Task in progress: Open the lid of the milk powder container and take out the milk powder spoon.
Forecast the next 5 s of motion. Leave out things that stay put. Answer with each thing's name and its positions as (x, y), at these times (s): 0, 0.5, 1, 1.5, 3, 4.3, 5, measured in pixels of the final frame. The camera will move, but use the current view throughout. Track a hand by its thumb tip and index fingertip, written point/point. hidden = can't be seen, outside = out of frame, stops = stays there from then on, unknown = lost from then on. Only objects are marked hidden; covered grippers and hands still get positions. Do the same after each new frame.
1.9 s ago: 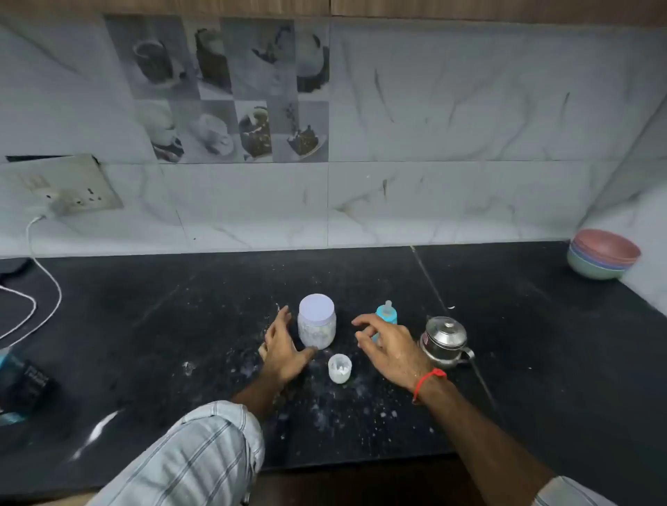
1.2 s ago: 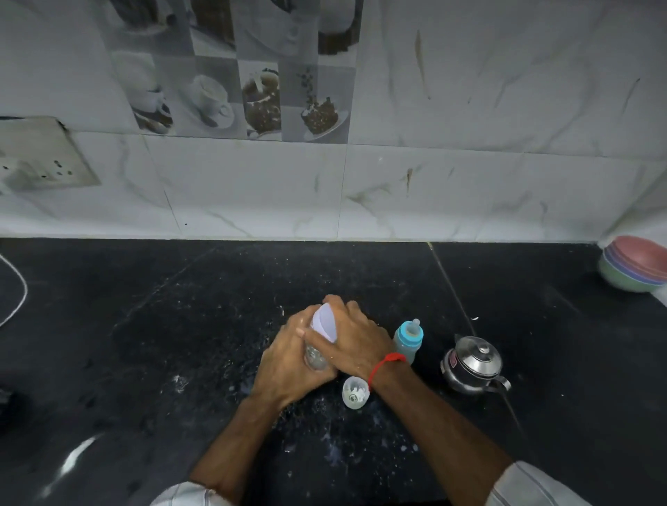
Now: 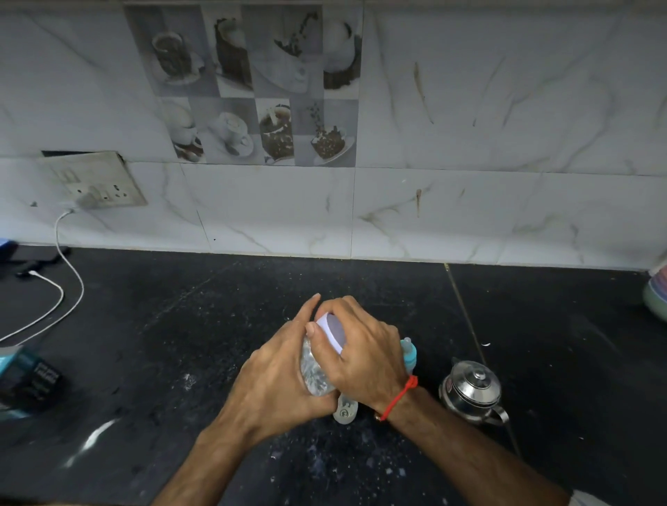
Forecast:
clear milk powder jar: (316, 370) (302, 396) (306, 356) (295, 343) (329, 399) (318, 411) (293, 400)
lavender jar lid: (332, 331) (326, 351) (335, 333) (365, 351) (378, 455) stops
pale green measuring scoop: hidden hidden hidden (302, 338) hidden hidden (349, 380)
left hand: (336, 398)/(314, 287) (320, 406)/(333, 340) (331, 392)/(298, 270) (314, 389)/(281, 285) (321, 441)/(354, 350) (312, 475)/(351, 358) (308, 452)/(291, 356)
right hand: (310, 322)/(319, 315) (301, 347)/(291, 324) (319, 379)/(298, 289) (346, 380)/(361, 339) (348, 406)/(348, 420) (355, 420)/(352, 428) (375, 383)/(371, 380)

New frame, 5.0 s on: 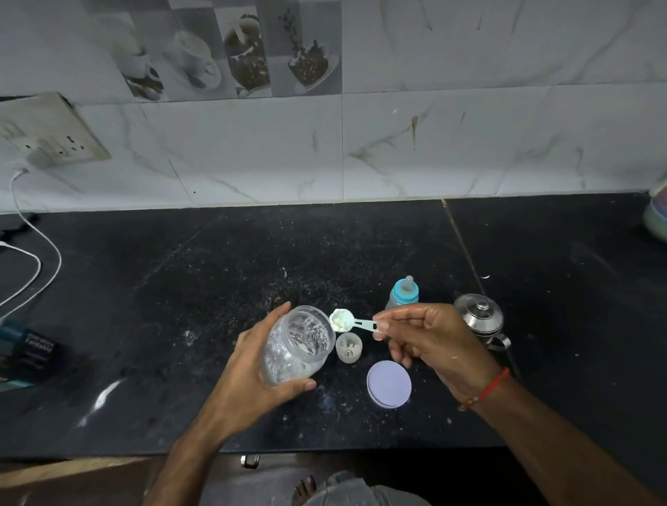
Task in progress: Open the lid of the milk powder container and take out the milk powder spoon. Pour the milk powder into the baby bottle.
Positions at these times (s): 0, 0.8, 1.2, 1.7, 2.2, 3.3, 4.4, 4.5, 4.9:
clear milk powder jar: (297, 346) (269, 353) (283, 355) (296, 353) (282, 319) (287, 324) stops
pale green measuring scoop: (353, 322) (352, 333) (363, 332) (310, 346) (291, 309) (292, 316) stops
printed clear baby bottle: (399, 304) (399, 304) (399, 304) (399, 304) (399, 304) (399, 304) (380, 329) (375, 324) (358, 330)
teal bottle lid with nipple: (405, 290) (405, 290) (405, 290) (405, 290) (405, 290) (405, 290) (402, 300) (394, 296) (379, 307)
left hand: (318, 393)/(291, 304) (289, 394)/(262, 313) (299, 396)/(280, 319) (317, 391)/(295, 315) (308, 343)/(271, 300) (348, 365)/(340, 320) (402, 342)/(395, 321) (400, 337)/(396, 316) (382, 347)/(370, 322)
right hand: (381, 322)/(376, 320) (377, 346)/(367, 341) (382, 340)/(375, 335) (322, 329)/(325, 321) (360, 386)/(372, 343) (410, 310)/(438, 279) (372, 302)/(394, 301) (371, 308)/(378, 293) (366, 319)/(365, 293)

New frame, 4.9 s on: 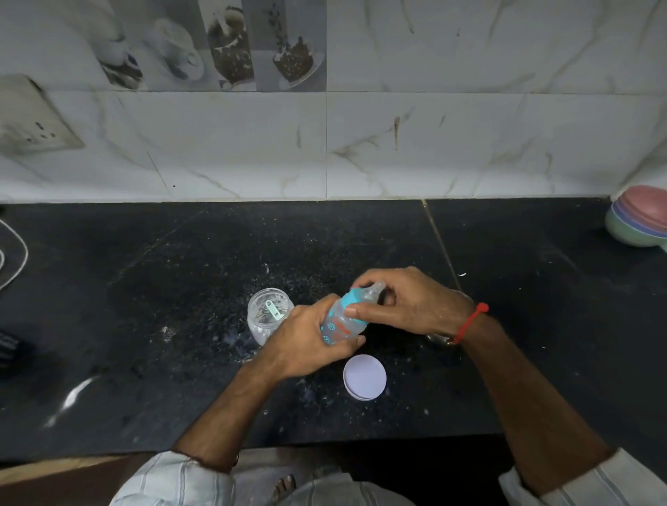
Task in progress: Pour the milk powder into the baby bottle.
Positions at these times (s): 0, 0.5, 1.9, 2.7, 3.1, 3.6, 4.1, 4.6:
small translucent bottle cap: (329, 342) (329, 342) (336, 303) (347, 290) (351, 289) (351, 288) (346, 304) (331, 320)
printed clear baby bottle: (340, 323) (288, 323) (320, 340) (337, 330) (340, 328) (339, 324) (299, 326) (299, 326)
teal bottle lid with nipple: (360, 299) (361, 313) (364, 325) stops
left hand: (363, 339)/(351, 315) (314, 333)/(298, 307) (346, 356)/(324, 323) (363, 343)/(343, 310) (366, 341)/(345, 308) (365, 339)/(345, 305) (326, 336)/(304, 309) (326, 338)/(305, 311)
right hand: (348, 311)/(347, 287) (360, 327)/(358, 298) (342, 312)/(324, 290) (356, 309)/(333, 289) (364, 309)/(338, 296) (359, 308)/(342, 285) (336, 321)/(347, 295) (332, 313)/(345, 284)

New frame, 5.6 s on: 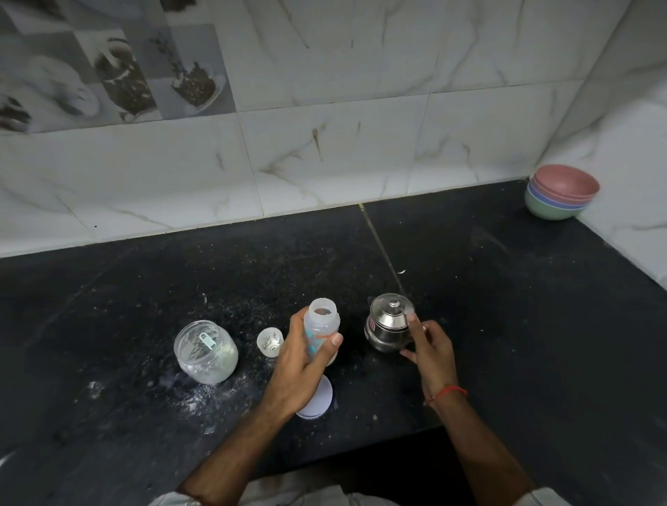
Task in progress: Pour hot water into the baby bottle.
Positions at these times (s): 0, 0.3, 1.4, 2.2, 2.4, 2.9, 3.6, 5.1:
printed clear baby bottle: (321, 327) (327, 333) (347, 353) (346, 357) (345, 358) (345, 359) (346, 362) (274, 355)
small steel kettle: (390, 323) (396, 328) (382, 326) (372, 324) (373, 324) (376, 321) (380, 319) (383, 346)
left hand: (336, 336)/(323, 309) (344, 340)/(329, 314) (366, 367)/(347, 331) (363, 370)/(345, 336) (363, 371)/(346, 336) (363, 374)/(346, 338) (365, 377)/(348, 341) (293, 364)/(272, 336)
right hand: (410, 315)/(412, 336) (413, 311)/(422, 336) (388, 301)/(414, 312) (377, 302)/(400, 308) (376, 302)/(401, 308) (378, 301)/(401, 307) (380, 300)/(404, 306) (415, 321)/(428, 321)

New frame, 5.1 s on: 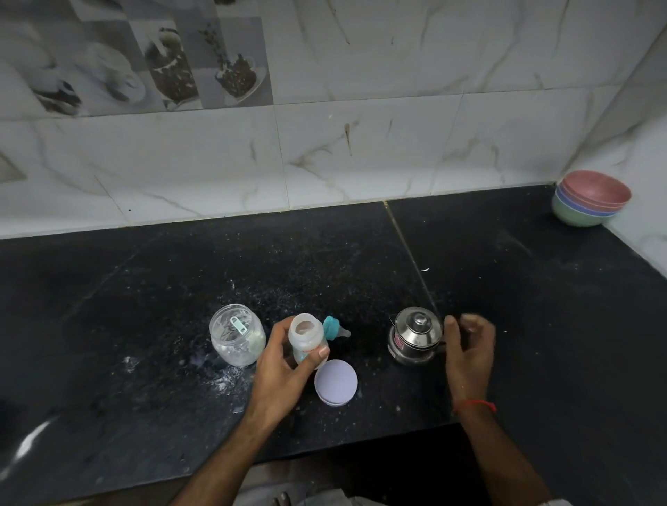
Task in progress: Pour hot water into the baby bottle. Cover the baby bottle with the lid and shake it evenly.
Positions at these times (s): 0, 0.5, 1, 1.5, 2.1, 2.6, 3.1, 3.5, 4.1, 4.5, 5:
printed clear baby bottle: (307, 340) (285, 332) (295, 338) (306, 355) (355, 364) (397, 387) (384, 386) (348, 380) (332, 386) (330, 380) (337, 376)
teal bottle lid with nipple: (333, 329) (330, 329) (333, 316) (345, 339) (378, 334) (395, 346) (379, 334) (370, 333) (370, 335) (371, 321) (375, 326)
left hand: (327, 350)/(306, 322) (305, 343)/(286, 314) (316, 353)/(303, 323) (329, 376)/(321, 341) (385, 383)/(369, 338) (427, 404)/(413, 363) (413, 402)/(402, 363) (372, 397)/(368, 358) (359, 410)/(356, 359) (355, 398)/(350, 347) (364, 393)/(360, 346)
right hand: (447, 317)/(457, 317) (328, 343)/(330, 315) (333, 334)/(318, 298) (332, 358)/(323, 324) (370, 359)/(370, 334) (432, 380)/(397, 358) (393, 376)/(393, 349) (382, 383)/(356, 351) (337, 376)/(356, 356) (364, 371)/(336, 336) (335, 342)/(395, 347)

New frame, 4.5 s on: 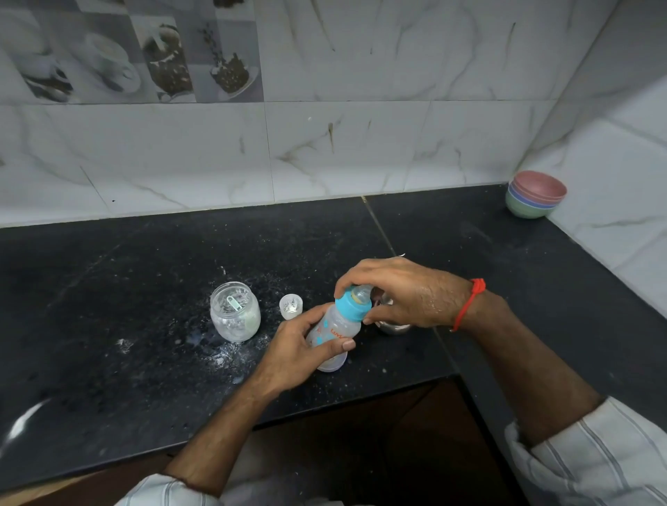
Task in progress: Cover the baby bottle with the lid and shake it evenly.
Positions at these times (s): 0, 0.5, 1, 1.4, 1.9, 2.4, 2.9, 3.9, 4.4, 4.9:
printed clear baby bottle: (332, 330) (338, 328) (327, 304) (323, 315) (316, 281) (282, 314) (244, 372) outside outside (233, 504)
teal bottle lid with nipple: (354, 304) (358, 309) (325, 344) (254, 489) (254, 489) (254, 489) (254, 489) (254, 489) (254, 489) (257, 478)
left hand: (356, 340)/(347, 304) (363, 338)/(356, 304) (344, 317)/(332, 285) (343, 324)/(325, 297) (333, 291)/(309, 264) (297, 326)/(275, 294) (261, 385)/(239, 351) outside/(192, 503) outside/(225, 502) outside/(234, 494)
right hand: (363, 318)/(338, 291) (341, 288)/(386, 300) (408, 256)/(367, 273) (407, 368)/(377, 382) (407, 374)/(384, 381) (371, 379)/(359, 379) (331, 407)/(332, 398) outside outside (240, 495)/(251, 485)

